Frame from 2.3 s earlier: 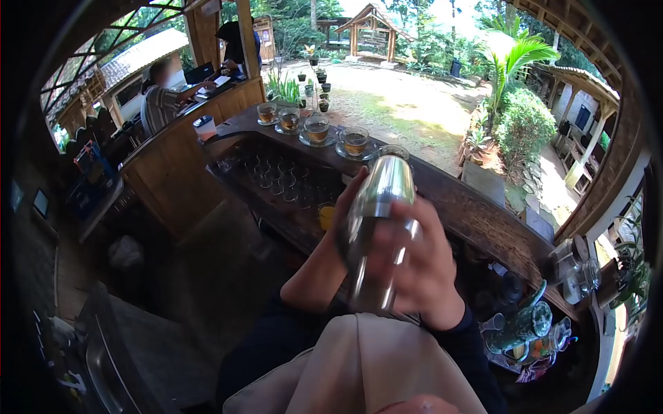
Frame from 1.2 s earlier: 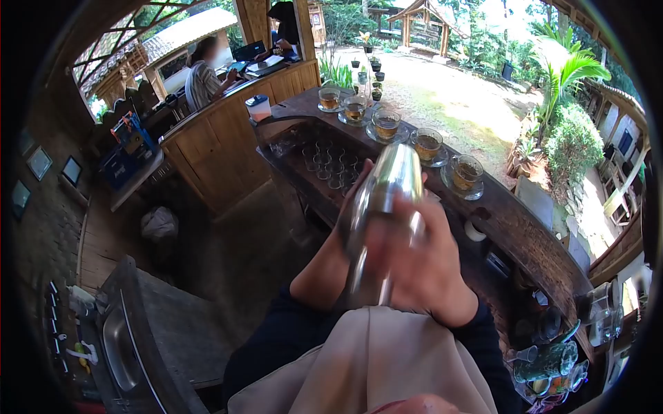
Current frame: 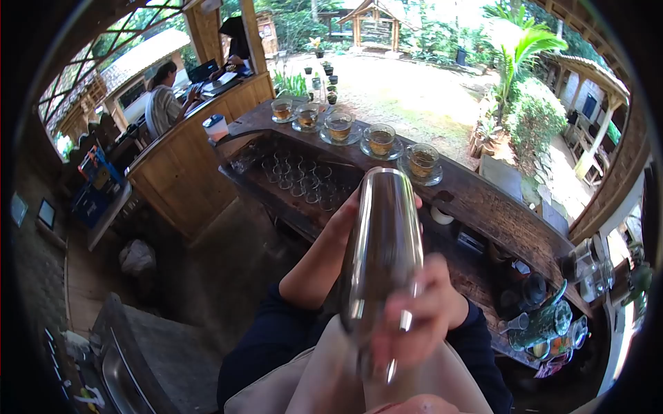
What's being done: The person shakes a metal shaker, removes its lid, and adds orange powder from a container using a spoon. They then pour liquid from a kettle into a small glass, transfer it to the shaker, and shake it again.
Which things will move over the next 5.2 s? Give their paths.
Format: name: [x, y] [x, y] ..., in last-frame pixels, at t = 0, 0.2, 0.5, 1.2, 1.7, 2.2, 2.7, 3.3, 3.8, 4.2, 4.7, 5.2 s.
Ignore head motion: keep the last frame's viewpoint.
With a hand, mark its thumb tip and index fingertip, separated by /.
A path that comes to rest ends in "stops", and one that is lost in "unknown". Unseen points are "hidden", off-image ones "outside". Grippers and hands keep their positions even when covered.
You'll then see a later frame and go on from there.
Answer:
steel cocktail shaker: [383, 264] [424, 176] [482, 278] [597, 214] [639, 263] hidden hidden [599, 241] [514, 192] [437, 244] [400, 249] [399, 257]
small steel shaker cap: [378, 366] [448, 172] [462, 402] [618, 243] hidden hidden hidden [619, 257] [536, 195] [410, 330] [363, 343] [377, 358]
left hand: [342, 192]/[403, 182] [386, 177]/[412, 183] [457, 169]/[502, 171] [581, 171]/[599, 198] [634, 199]/[643, 222] unknown
right hand: [374, 308]/[383, 317] [419, 194]/[442, 165] [456, 349]/[462, 376] [594, 248]/[621, 228] unknown

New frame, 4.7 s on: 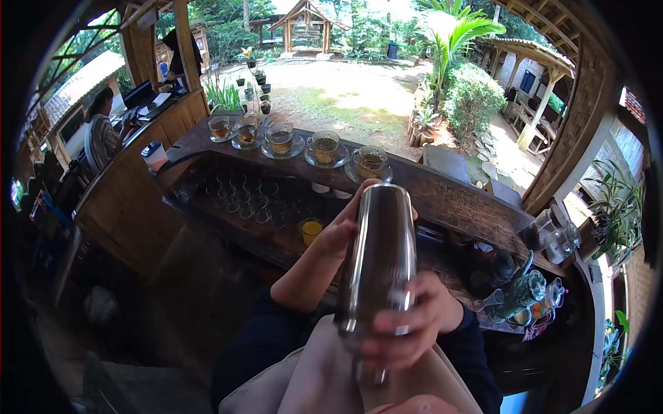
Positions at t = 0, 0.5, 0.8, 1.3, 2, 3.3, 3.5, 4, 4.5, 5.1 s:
steel cocktail shaker: [379, 269] [378, 276] [372, 216] [398, 220] [387, 256] [356, 276] [352, 274] [344, 254] [348, 235] [344, 217]
small steel shaker cap: [371, 372] [378, 378] [386, 225] [428, 215] [409, 236] [412, 272] [401, 272] [396, 269] stops
left hand: [342, 212]/[402, 204] [339, 232]/[392, 195] [356, 202]/[381, 204] [366, 216]/[372, 223] [386, 281]/[378, 235] [359, 302]/[344, 253] [354, 301]/[340, 251] [350, 284]/[337, 238] [341, 251]/[338, 221] [332, 218]/[334, 216]
right hand: [374, 328]/[368, 344] [369, 331]/[367, 349] [378, 242]/[387, 206] [415, 222]/[421, 202] [403, 231]/[405, 233] [403, 270]/[410, 264] [393, 272]/[398, 263] [351, 284]/[366, 246] [345, 266]/[366, 226] [355, 236]/[371, 214]

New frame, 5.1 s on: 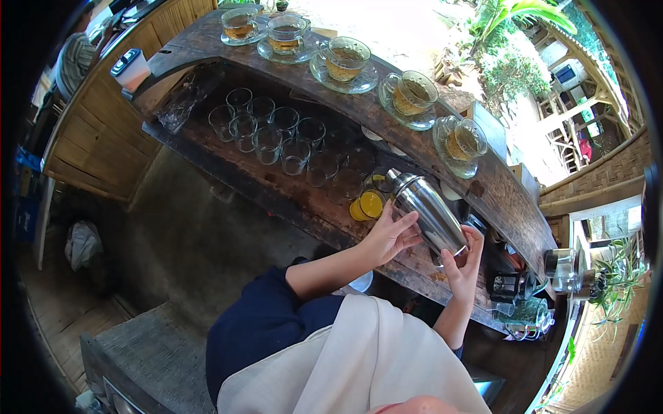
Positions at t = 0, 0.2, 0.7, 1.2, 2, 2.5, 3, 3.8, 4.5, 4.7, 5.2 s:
steel cocktail shaker: [428, 214] [429, 210] [435, 197] [443, 184] [431, 189] [432, 210] [424, 247] [435, 264] [443, 269] [443, 269] [447, 273]
small steel shaker cap: [438, 261] [438, 261] [438, 261] [438, 261] [438, 261] [438, 261] [443, 260] [466, 262] [463, 265] stops
left hand: [415, 214]/[407, 199] [413, 209]/[408, 199] [411, 196]/[420, 195] [419, 186]/[427, 184] [405, 192]/[421, 192] [409, 210]/[414, 205] [426, 268]/[423, 214] [427, 289]/[444, 244] [432, 292]/[447, 248] [433, 293]/[449, 249] [437, 296]/[455, 251]
right hand: [442, 251]/[464, 226] [440, 245]/[468, 218] [449, 226]/[482, 194] [462, 204]/[494, 170] [444, 209]/[476, 176] [443, 243]/[474, 218] [440, 265]/[452, 256] [470, 272]/[479, 263] [460, 278]/[477, 265] stops

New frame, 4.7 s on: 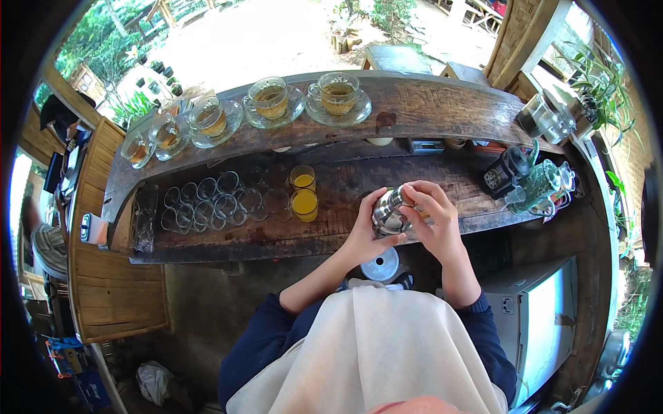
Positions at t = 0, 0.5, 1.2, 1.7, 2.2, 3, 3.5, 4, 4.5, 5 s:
steel cocktail shaker: [391, 212] [399, 212] [446, 197] [474, 187] [489, 178] stops
small steel shaker cap: [408, 196] [414, 197] [461, 182] [491, 175] [507, 165] [507, 159] stops
small clear measuring jigger: [513, 197] [513, 197] [513, 197] [513, 197] [513, 197] [513, 197] [513, 197] [513, 199] [518, 207] [515, 212]
left hand: [403, 238]/[386, 190] [409, 238]/[394, 189] [453, 223]/[443, 176] [479, 213]/[469, 169] [495, 199]/[484, 161] [499, 194]/[484, 150] [492, 203]/[467, 163] [489, 229]/[485, 214] [511, 226]/[517, 201] [510, 221]/[513, 209]
right hand: [404, 210]/[405, 189] [408, 208]/[411, 186] [448, 181]/[448, 170] [478, 172]/[479, 165] [495, 162]/[496, 155] [521, 185]/[539, 160] [514, 201]/[533, 182] [511, 204]/[523, 191] [515, 211]/[528, 198] [517, 217]/[529, 204]

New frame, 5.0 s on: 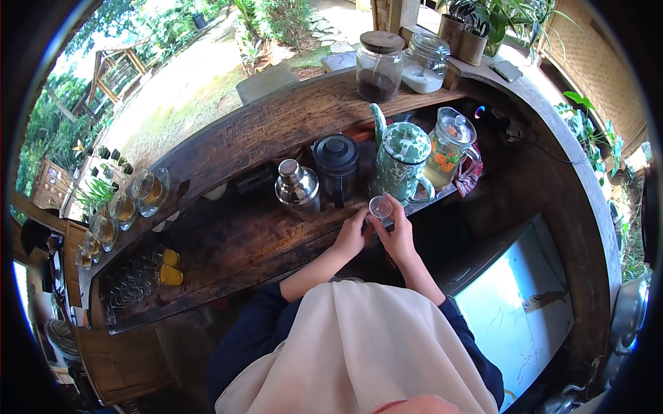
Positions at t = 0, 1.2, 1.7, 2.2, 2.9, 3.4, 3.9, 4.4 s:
small clear measuring jigger: [380, 210] [377, 215] [378, 216] [380, 214] [380, 214] [379, 215] [377, 252] [362, 256]
glass pitcher with orange print: [449, 147] [449, 147] [449, 144] [448, 145] [461, 185] [449, 238] [414, 255] [394, 258]
left hand: [374, 225]/[373, 209] [380, 224]/[375, 213] [379, 226]/[377, 214] [380, 225]/[376, 213] [381, 224]/[377, 214] [379, 227]/[378, 215] [377, 269]/[375, 257] [362, 271]/[359, 267]
right hand: [373, 220]/[388, 196] [469, 158]/[464, 153] [479, 140]/[469, 139] [474, 145]/[466, 137] [492, 185]/[480, 170] [483, 221]/[468, 214] [457, 220]/[448, 222] [429, 214]/[434, 210]

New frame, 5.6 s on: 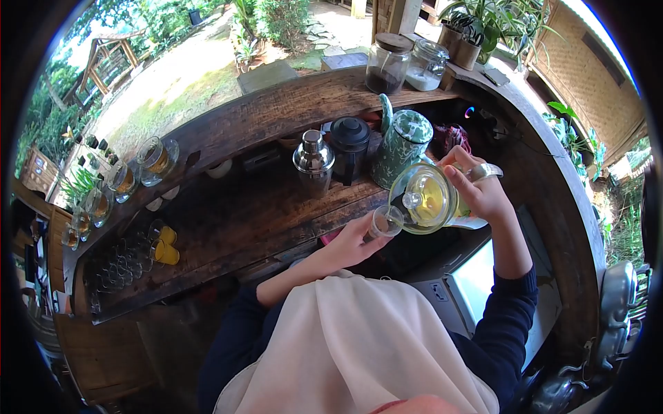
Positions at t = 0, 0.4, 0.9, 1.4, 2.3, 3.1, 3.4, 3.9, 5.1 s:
small clear measuring jigger: [385, 223] [387, 222] [387, 223] [392, 223] [405, 221] [413, 212] [414, 206] [405, 188] [376, 169]
glass pitcher with orange print: [432, 198] [433, 197] [433, 199] [437, 200] [450, 200] [459, 196] [461, 195] [469, 191] [446, 142]
left hand: [390, 239]/[394, 226] [393, 236]/[396, 224] [392, 241]/[397, 221] [398, 236]/[401, 226] [408, 235]/[413, 218] [418, 226]/[422, 216] [420, 221]/[421, 213] [415, 201]/[413, 199] [385, 180]/[385, 174]
right hand: [445, 170]/[448, 171] [446, 168]/[448, 170] [447, 171]/[448, 174] [452, 172]/[451, 174] [465, 174]/[464, 178] [475, 171]/[470, 176] [483, 170]/[474, 178] [496, 174]/[481, 172] [474, 139]/[466, 135]

